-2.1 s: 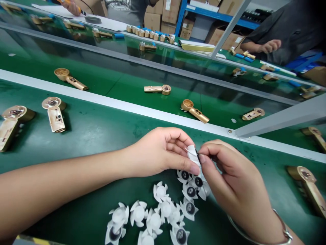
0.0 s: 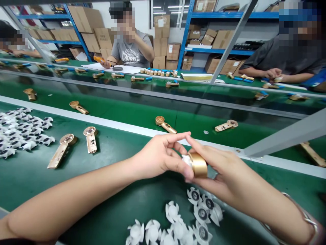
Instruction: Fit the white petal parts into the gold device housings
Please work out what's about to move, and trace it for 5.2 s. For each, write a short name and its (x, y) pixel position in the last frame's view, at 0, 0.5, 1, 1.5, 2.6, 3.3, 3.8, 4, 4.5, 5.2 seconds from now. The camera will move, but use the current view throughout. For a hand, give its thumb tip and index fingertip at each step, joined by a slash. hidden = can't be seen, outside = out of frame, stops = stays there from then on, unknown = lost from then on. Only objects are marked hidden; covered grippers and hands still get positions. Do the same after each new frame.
gold device housing: (197, 165) (206, 137) (128, 123) stops
gold device housing: (226, 126) (226, 126) (226, 126) (226, 126) (226, 126) (184, 125) (172, 143) (169, 144) (160, 145) (150, 147)
white petal part: (194, 195) (194, 195) (198, 192) (193, 171) (193, 171) (181, 148) (178, 140) (179, 142) (180, 145) (179, 145)
left hand: (195, 180)/(195, 139) (170, 206)/(190, 205) (193, 196)/(205, 190) (191, 176)/(195, 168) (190, 175)/(196, 168) (181, 156)/(178, 148) (182, 149)/(184, 139) (183, 152)/(186, 140) (183, 154)/(187, 141) (186, 154)/(185, 138)
right hand: (191, 174)/(184, 138) (194, 130)/(200, 132) (244, 180)/(241, 180) (239, 179)/(240, 182) (209, 188)/(197, 182) (192, 131)/(193, 122) (192, 154)/(188, 132) (193, 156)/(187, 132) (193, 155)/(184, 131) (190, 158)/(181, 139)

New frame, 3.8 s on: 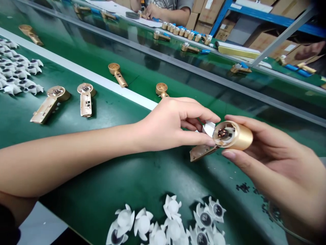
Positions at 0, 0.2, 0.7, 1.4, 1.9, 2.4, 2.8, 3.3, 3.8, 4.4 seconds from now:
gold device housing: hidden hidden hidden (214, 148) (219, 117) (135, 77) stops
gold device housing: (233, 117) (233, 117) (233, 117) (233, 117) (233, 117) (233, 117) (233, 117) (233, 117) (233, 117) (211, 108)
white petal part: (209, 129) (210, 133) (211, 137) (209, 138) hidden hidden hidden hidden hidden hidden
white petal part: (172, 206) (172, 206) (172, 206) (172, 206) (172, 209) (176, 171) (195, 158) (221, 163) (208, 144) (202, 123)
left hand: (210, 144)/(220, 129) (211, 148)/(222, 132) (211, 151)/(223, 134) (223, 155)/(219, 129) (164, 214)/(198, 222) (177, 177)/(187, 178) (200, 178)/(203, 161) (230, 186)/(230, 156) (218, 163)/(216, 138) (210, 139)/(206, 115)
right hand: (221, 154)/(225, 121) (221, 156)/(224, 120) (222, 156)/(223, 118) (218, 160)/(213, 128) (218, 113)/(222, 116) (259, 203)/(255, 198) (252, 193)/(251, 195) (231, 166)/(227, 171) (226, 150)/(217, 142) (206, 120)/(209, 118)

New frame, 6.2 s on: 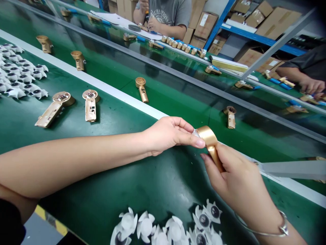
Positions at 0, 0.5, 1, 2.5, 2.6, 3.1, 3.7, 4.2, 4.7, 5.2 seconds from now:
gold device housing: (210, 144) (208, 121) (171, 107) stops
gold device housing: (231, 116) (231, 116) (231, 116) (231, 116) (231, 116) (193, 104) (210, 140) (206, 143) (206, 107) (185, 104)
white petal part: (214, 212) (214, 212) (194, 184) (201, 162) (200, 154) (194, 145) (197, 135) (191, 136) hidden hidden
white petal part: (203, 218) (203, 218) (203, 218) (203, 218) (203, 218) (203, 218) (203, 218) (203, 218) (203, 218) (195, 187)
left hand: (210, 145)/(194, 131) (198, 202)/(223, 216) (193, 198)/(205, 188) (206, 182)/(201, 161) (205, 174)/(197, 152) (200, 159)/(194, 141) (203, 146)/(196, 131) (203, 144)/(195, 128) (199, 214)/(213, 212) (194, 199)/(204, 186)
right hand: (206, 156)/(215, 167) (214, 124)/(218, 124) (233, 238)/(220, 228) (217, 173)/(208, 162) (214, 135)/(218, 123) (194, 115)/(198, 119) (206, 153)/(212, 162) (205, 160)/(208, 162) (200, 112)/(207, 114) (257, 196)/(252, 192)

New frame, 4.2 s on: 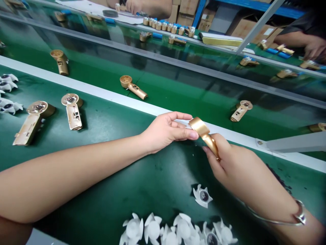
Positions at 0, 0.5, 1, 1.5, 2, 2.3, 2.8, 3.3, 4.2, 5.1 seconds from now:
gold device housing: (205, 135) (202, 93) (99, 69) stops
gold device housing: (241, 110) (241, 110) (241, 110) (241, 110) (241, 110) (241, 110) (186, 88) (209, 128) (203, 134) (206, 139)
white petal part: (202, 196) (202, 196) (199, 179) (204, 168) (205, 160) (203, 149) (192, 126) (194, 123) (192, 126) (192, 127)
left hand: (202, 135)/(192, 118) (207, 211)/(221, 206) (200, 193)/(209, 177) (209, 181)/(211, 171) (217, 180)/(206, 157) (219, 163)/(204, 150) (199, 134)/(193, 122) (201, 131)/(192, 120) (200, 134)/(191, 122) (201, 140)/(190, 124)
right hand: (207, 150)/(210, 151) (195, 99)/(203, 100) (264, 177)/(258, 173) (246, 169)/(243, 173) (214, 160)/(212, 164) (220, 167)/(210, 161) (186, 93)/(193, 91) (202, 139)/(207, 141) (207, 145)/(215, 149) (205, 146)/(206, 146)

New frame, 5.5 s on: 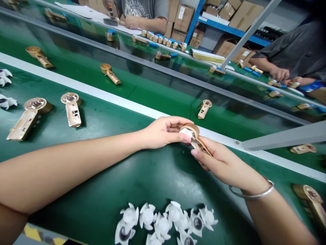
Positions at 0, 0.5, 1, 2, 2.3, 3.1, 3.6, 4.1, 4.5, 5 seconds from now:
gold device housing: (194, 137) (219, 115) (144, 90) stops
gold device housing: (204, 109) (204, 109) (204, 109) (204, 109) (204, 109) (174, 90) (223, 135) (217, 139) (211, 141) (208, 116)
white petal part: (174, 212) (175, 212) (178, 154) (203, 152) (195, 144) (215, 129) (204, 133) (200, 134) (197, 134) (198, 111)
left hand: (192, 139)/(194, 123) outside/(184, 206) (184, 168)/(187, 159) (213, 167)/(211, 146) (207, 155)/(202, 139) (240, 149)/(215, 121) (217, 152)/(207, 128) (210, 151)/(203, 129) (211, 146)/(200, 127) (200, 167)/(195, 141)
right hand: (193, 147)/(195, 153) (215, 114)/(218, 115) (235, 171)/(230, 168) (214, 155)/(211, 158) (210, 159)/(200, 152) (169, 100)/(172, 107) (207, 147)/(209, 153) (205, 151)/(211, 160) (204, 152)/(212, 163) (198, 122)/(205, 127)

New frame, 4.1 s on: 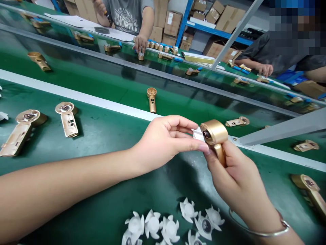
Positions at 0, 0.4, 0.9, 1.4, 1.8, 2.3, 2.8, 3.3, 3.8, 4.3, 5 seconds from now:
gold device housing: (215, 139) (210, 141) (204, 116) (191, 114) stops
gold device housing: (237, 122) (237, 122) (237, 122) (237, 122) (237, 122) (237, 122) (237, 122) (237, 122) (237, 122) (185, 106) (210, 126)
white petal part: (199, 135) (195, 136) (194, 112) hidden hidden hidden hidden hidden hidden hidden hidden
white petal part: (188, 210) (188, 210) (188, 210) (187, 187) (186, 175) (184, 175) (187, 164) (211, 157) (198, 144) (183, 112) (196, 124)
left hand: (210, 151)/(201, 130) (210, 147)/(198, 128) (202, 168)/(194, 141) (188, 193)/(193, 192) (190, 182)/(194, 178) (189, 191)/(191, 175) (195, 176)/(192, 167) (219, 168)/(216, 152) (210, 152)/(200, 139) (193, 113)/(183, 108) (204, 137)/(203, 118)
right hand: (205, 151)/(212, 160) (204, 153)/(213, 163) (195, 123)/(203, 127) (228, 146)/(224, 139) (217, 190)/(225, 162) (239, 182)/(237, 174) (230, 166)/(231, 170) (221, 161)/(218, 164) (215, 161)/(204, 151) (181, 110)/(182, 94) (202, 142)/(204, 112)

